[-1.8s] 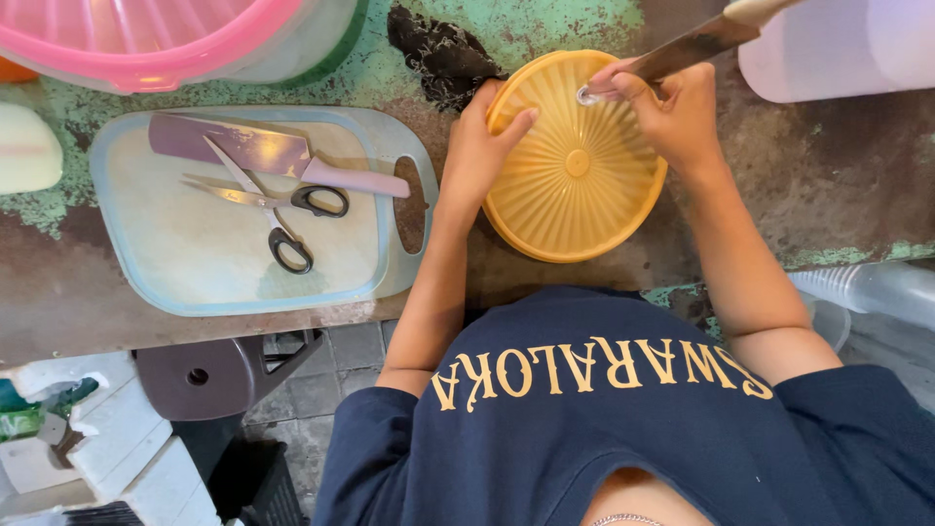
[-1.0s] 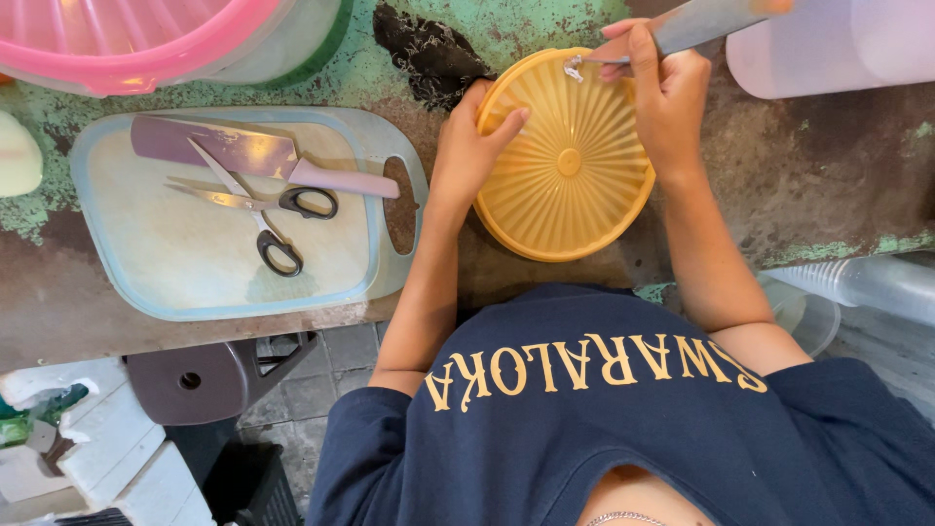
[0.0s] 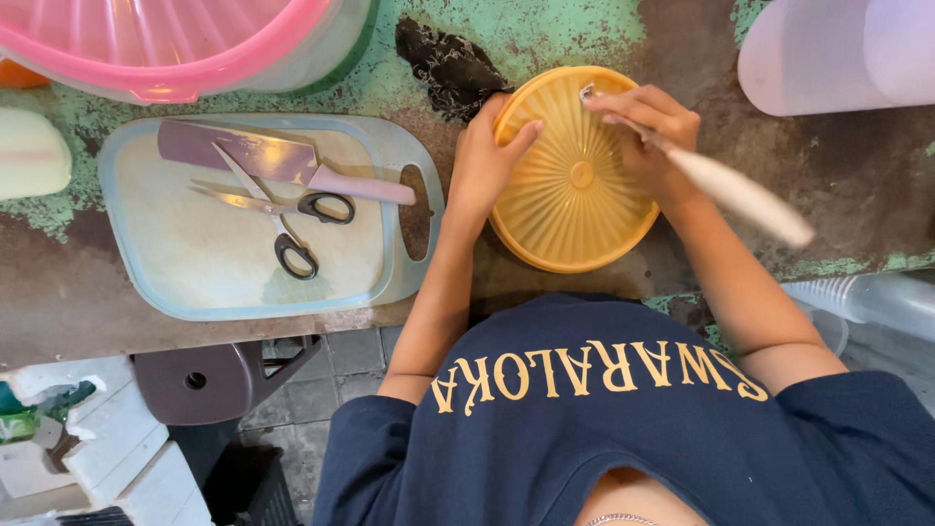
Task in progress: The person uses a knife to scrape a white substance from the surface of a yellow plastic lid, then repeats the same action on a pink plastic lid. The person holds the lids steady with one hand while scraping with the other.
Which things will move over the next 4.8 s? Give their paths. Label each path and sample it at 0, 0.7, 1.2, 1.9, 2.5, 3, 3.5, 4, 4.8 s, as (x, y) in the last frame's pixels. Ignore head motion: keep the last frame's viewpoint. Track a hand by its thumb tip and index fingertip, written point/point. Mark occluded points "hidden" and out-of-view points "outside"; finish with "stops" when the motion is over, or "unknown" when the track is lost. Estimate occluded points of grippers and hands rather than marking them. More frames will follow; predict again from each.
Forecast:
wooden-handled knife: (687, 161) (664, 208) (671, 177) (683, 137) (669, 122) (703, 125) (671, 168) (662, 175) (655, 160)
small white tissue wad: (587, 94) (588, 113) (575, 103) (575, 88) (554, 91) (571, 100) (570, 102) (568, 97) (553, 92)
left hand: (538, 125)/(525, 113) (539, 126)/(526, 112) (541, 126)/(526, 111) (541, 126)/(527, 105) (535, 115)/(521, 90) (545, 104)/(530, 78) (545, 110)/(527, 91) (560, 119)/(543, 100) (552, 121)/(535, 101)
right hand: (604, 107)/(590, 97) (595, 137)/(589, 122) (586, 117)/(578, 107) (611, 99)/(583, 91) (585, 99)/(559, 91) (606, 98)/(580, 94) (588, 115)/(572, 107) (580, 117)/(571, 102) (570, 111)/(561, 100)

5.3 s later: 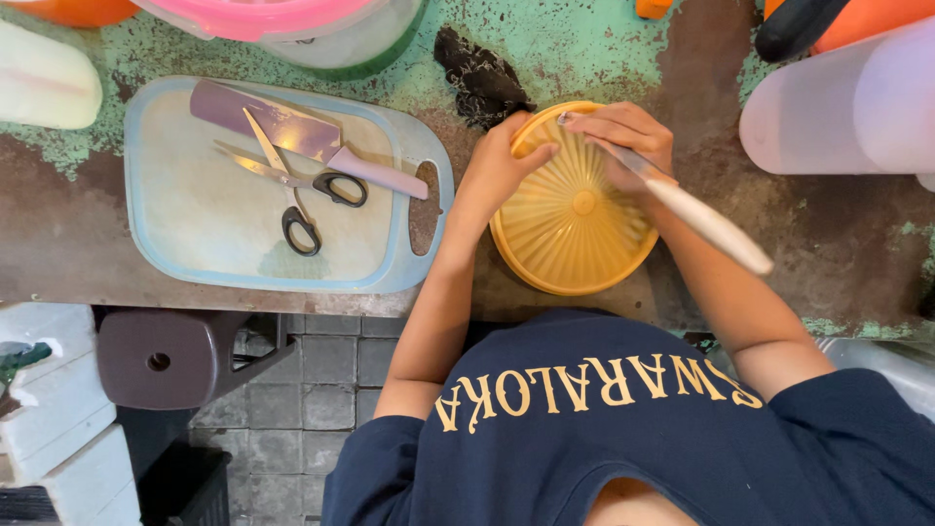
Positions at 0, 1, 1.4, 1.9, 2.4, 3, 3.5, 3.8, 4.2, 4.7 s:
yellow plastic lid: (580, 200) (583, 202) (584, 200) (581, 190) (563, 196) (547, 204) (517, 195) (513, 213) (508, 220) (511, 225)
wooden-handled knife: (660, 187) (754, 195) (733, 171) (774, 212) (784, 159) (675, 96) (636, 96) (598, 123) stops
small white tissue wad: (564, 118) (664, 140) (657, 132) (672, 206) (624, 160) (495, 184) (495, 184) (473, 193) (478, 222) (447, 217)
larger crumpled white tissue: hidden hidden hidden hidden (459, 114) (436, 167) (388, 160) (399, 159) (411, 163) (418, 161)
left hand: (554, 148)/(539, 131) (558, 147)/(543, 131) (558, 149)/(545, 135) (555, 143)/(541, 138) (505, 133)/(473, 145) (471, 162)/(448, 166) (430, 155)/(404, 171) (440, 155)/(412, 168) (448, 159)/(418, 170) (457, 157)/(425, 167)
right hand: (580, 134)/(568, 125) (668, 155)/(659, 142) (657, 145)/(646, 139) (669, 204)/(661, 199) (664, 154)/(626, 138) (671, 137)/(686, 148) (663, 148)/(678, 147) (494, 169)/(494, 145) (491, 202)/(494, 196) (478, 203)/(474, 196)

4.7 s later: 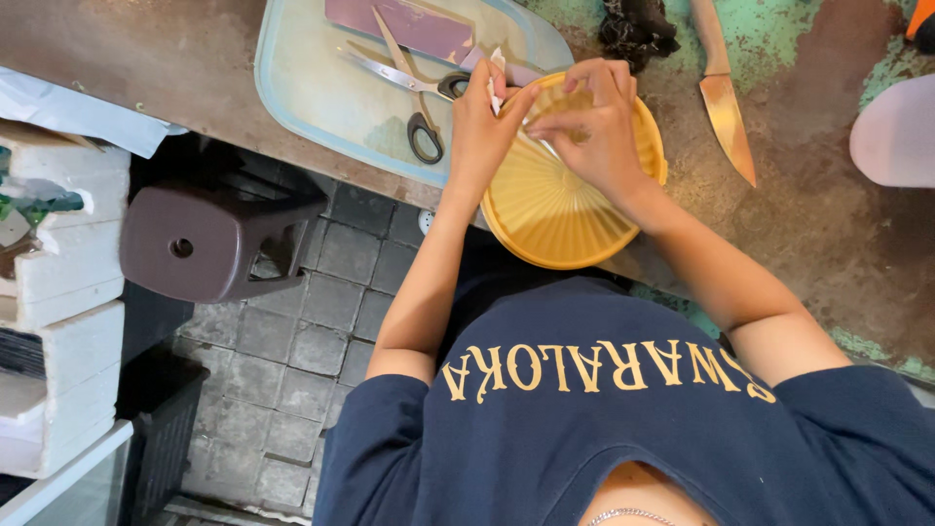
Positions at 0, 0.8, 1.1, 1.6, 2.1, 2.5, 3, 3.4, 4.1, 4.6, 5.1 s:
yellow plastic lid: (570, 175) (507, 113) (451, 27) outside outside outside outside outside outside stops
small white tissue wad: (529, 131) hidden hidden hidden (805, 126) stops
larger crumpled white tissue: (495, 82) (352, 72) (252, 34) outside hidden hidden hidden hidden outside outside (556, 46)
left hand: (535, 89)/(500, 91) (394, 47)/(370, 88) outside/(278, 46) outside outside outside outside outside outside outside (585, 21)/outside
right hand: (543, 144)/(542, 134) (681, 104)/(682, 87) outside outside outside outside outside outside outside outside outside

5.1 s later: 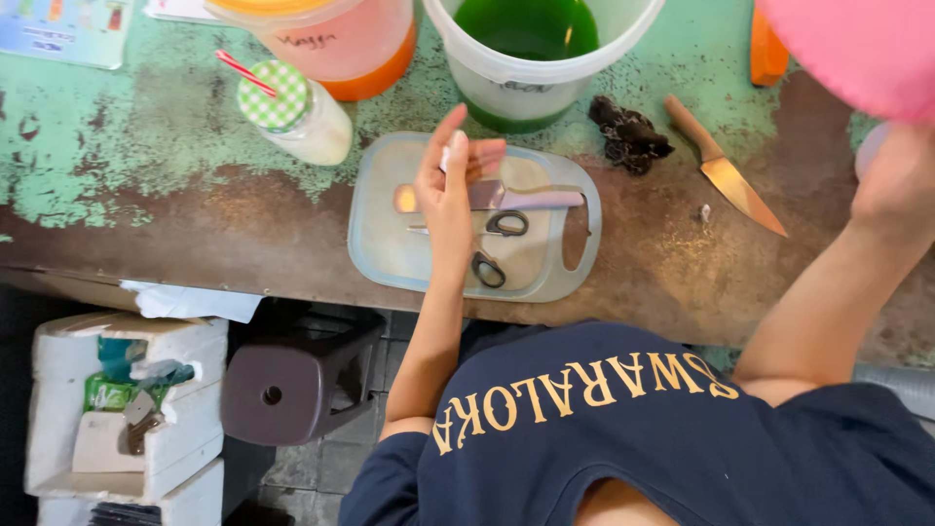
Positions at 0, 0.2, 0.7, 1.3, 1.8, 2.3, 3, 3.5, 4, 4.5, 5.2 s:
pink plastic lid: (862, 44) (667, 199) (612, 204) (598, 194) (574, 200) (567, 204) (563, 210) stops
wooden-handled knife: (716, 161) (716, 161) (716, 161) (622, 130) (644, 155) (696, 217) (713, 156) (707, 178) (705, 154) (690, 187) (679, 232)
small white tissue wad: (704, 213) (704, 213) (704, 213) (704, 213) (704, 213) (704, 213) (572, 185) (574, 184) (583, 157) (583, 152) (568, 188)
larger crumpled white tissue: (447, 155) (551, 183) (510, 193) (517, 148) (521, 147) (522, 162) (527, 163) stops
left hand: (462, 136)/(468, 106) (543, 159)/(574, 151) (540, 177)/(537, 168) (538, 161)/(542, 135) (537, 156)/(543, 129) (541, 157)/(536, 136) (539, 154)/(534, 150) (540, 154)/(540, 143) (540, 152)/(545, 139) (541, 154)/(546, 139) (537, 159)/(549, 137)
right hand: (835, 192)/(853, 160) (699, 310)/(695, 280) (670, 170)/(672, 153) (623, 142)/(642, 123) (663, 135)/(660, 119) (621, 216)/(639, 201) (601, 175)/(613, 157) (598, 181)/(601, 176) (602, 153)/(601, 152) (611, 161)/(598, 155) (596, 194)/(582, 189)

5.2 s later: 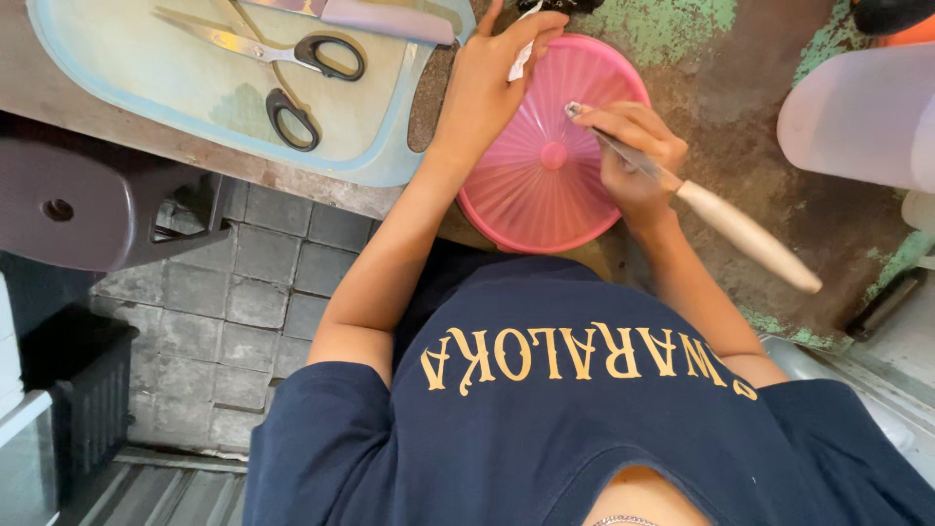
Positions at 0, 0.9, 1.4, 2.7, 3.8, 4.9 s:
wooden-handled knife: (687, 191) (705, 161) (664, 206) (709, 108) (758, 60) (709, 185)
small white tissue wad: (573, 110) (583, 84) (570, 103) (587, 44) (584, 57) (573, 116)
larger crumpled white tissue: (522, 60) (528, 58) (527, 52) (535, 51) (550, 29) (524, 48)
left hand: (535, 48)/(561, 16) (545, 42)/(560, 2) (534, 43)/outside (551, 58)/(572, 41) (564, 69)/(572, 56) (537, 40)/(560, 2)
right hand: (601, 119)/(586, 108) (604, 87)/(594, 79) (594, 111)/(576, 101) (608, 56)/(601, 48) (611, 49)/(604, 50) (598, 128)/(592, 124)

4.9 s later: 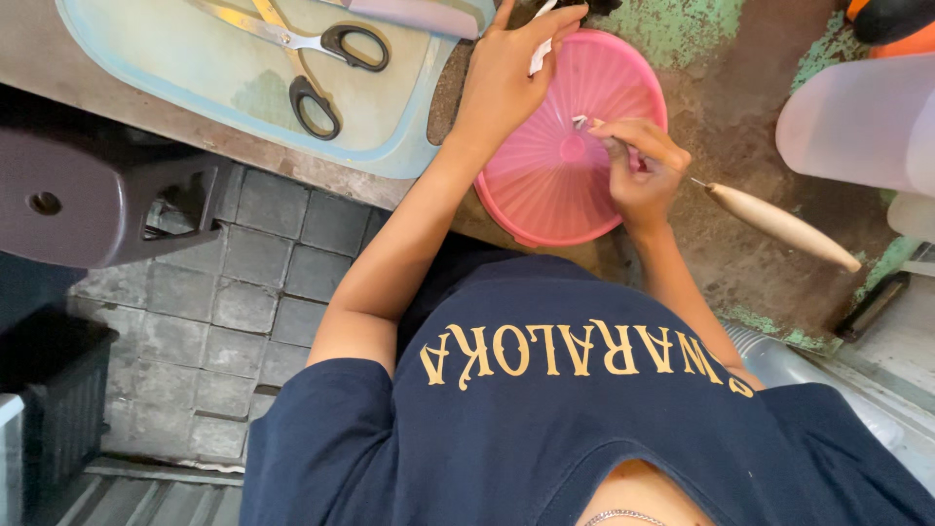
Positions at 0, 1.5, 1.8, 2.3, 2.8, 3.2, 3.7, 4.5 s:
pink plastic lid: (570, 142) (576, 141) (573, 141) (578, 145) (574, 144) (574, 144) (575, 145) (566, 161)
wooden-handled knife: (711, 190) (709, 116) (721, 142) (711, 109) (693, 114) (713, 188) (683, 130) (696, 141)
small white tissue wad: (580, 121) (574, 57) (576, 95) (575, 60) (565, 60) (577, 130) (555, 74) (568, 77)
larger crumpled white tissue: (541, 51) (542, 47) (539, 43) (546, 40) (547, 47) (546, 47) (551, 43) (580, 8)
left hand: (552, 45)/(578, 9) (538, 53)/outside (538, 47)/outside (547, 42)/outside (540, 51)/outside (538, 55)/outside (535, 54)/outside (578, 18)/outside
right hand: (606, 132)/(601, 128) (600, 67)/(586, 57) (605, 104)/(589, 98) (603, 70)/(588, 65) (591, 71)/(573, 66) (607, 136)/(591, 133) (580, 83)/(566, 80) (593, 88)/(577, 83)

